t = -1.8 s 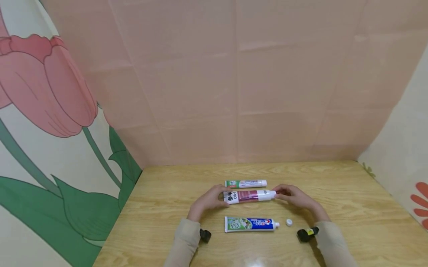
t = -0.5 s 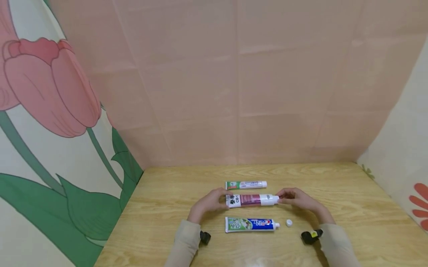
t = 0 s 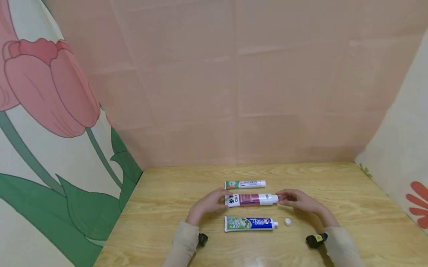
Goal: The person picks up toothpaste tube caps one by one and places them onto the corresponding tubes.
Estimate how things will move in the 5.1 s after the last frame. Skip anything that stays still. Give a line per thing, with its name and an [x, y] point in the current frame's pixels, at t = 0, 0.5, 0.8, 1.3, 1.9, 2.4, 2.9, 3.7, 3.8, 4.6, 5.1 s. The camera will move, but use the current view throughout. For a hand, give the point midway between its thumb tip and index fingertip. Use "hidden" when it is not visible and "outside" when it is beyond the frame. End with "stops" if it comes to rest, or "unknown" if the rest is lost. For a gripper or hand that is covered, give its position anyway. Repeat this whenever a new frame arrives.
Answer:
blue and green toothpaste tube: [250, 223] [250, 223] [250, 223] [250, 223] [250, 224] [251, 224] [251, 224] [252, 221] [252, 220] [251, 209] [252, 208]
small white toothpaste cap: [288, 221] [288, 221] [288, 221] [288, 221] [288, 221] [287, 221] [287, 218] [287, 214] [287, 214] [284, 209] [281, 206]
left hand: [239, 201] [244, 204] [247, 209] [249, 222] [249, 226] [249, 226] [249, 226] [251, 221] [251, 221] [248, 211] [247, 209]
right hand: [287, 199] [292, 205] [294, 214] [295, 220] [295, 222] [296, 222] [295, 222] [294, 217] [295, 217] [290, 210] [287, 207]

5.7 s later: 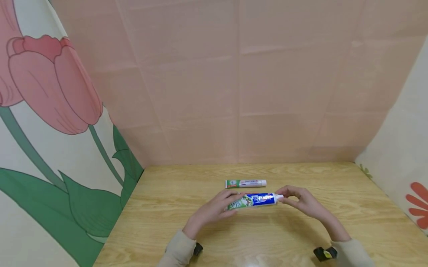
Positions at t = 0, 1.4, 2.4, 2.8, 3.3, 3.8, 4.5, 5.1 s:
blue and green toothpaste tube: [251, 200] [248, 194] [247, 189] [247, 190] [246, 189] [247, 188] [245, 191] [245, 193]
small white toothpaste cap: [280, 197] [276, 193] [277, 189] [276, 190] [276, 188] [276, 187] [274, 190] [274, 191]
left hand: [249, 203] [250, 200] [249, 195] [248, 196] [248, 195] [247, 194] [249, 196] [249, 198]
right hand: [287, 198] [285, 192] [284, 190] [284, 191] [284, 190] [282, 188] [283, 191] [283, 192]

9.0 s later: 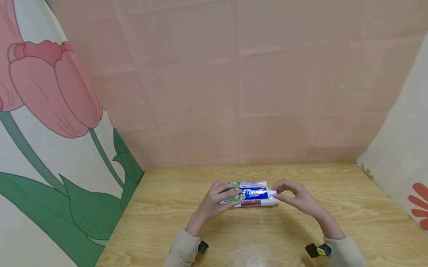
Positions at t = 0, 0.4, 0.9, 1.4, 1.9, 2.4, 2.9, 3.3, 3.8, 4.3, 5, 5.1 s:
blue and green toothpaste tube: [245, 194] [245, 195] [245, 195] [245, 195] [246, 197] [248, 197] [251, 201] [255, 205] [255, 211] [254, 215] [253, 219] [253, 219]
small white toothpaste cap: [274, 193] [273, 194] [273, 194] [273, 194] [276, 196] [276, 197] [279, 201] [283, 205] [283, 211] [282, 213] [280, 218] [280, 218]
left hand: [248, 200] [248, 201] [249, 201] [248, 201] [250, 202] [251, 203] [252, 205] [253, 208] [253, 215] [251, 217] [250, 222] [250, 222]
right hand: [283, 194] [283, 194] [283, 193] [282, 196] [283, 197] [285, 198] [288, 202] [293, 208] [293, 213] [291, 216] [290, 219] [290, 220]

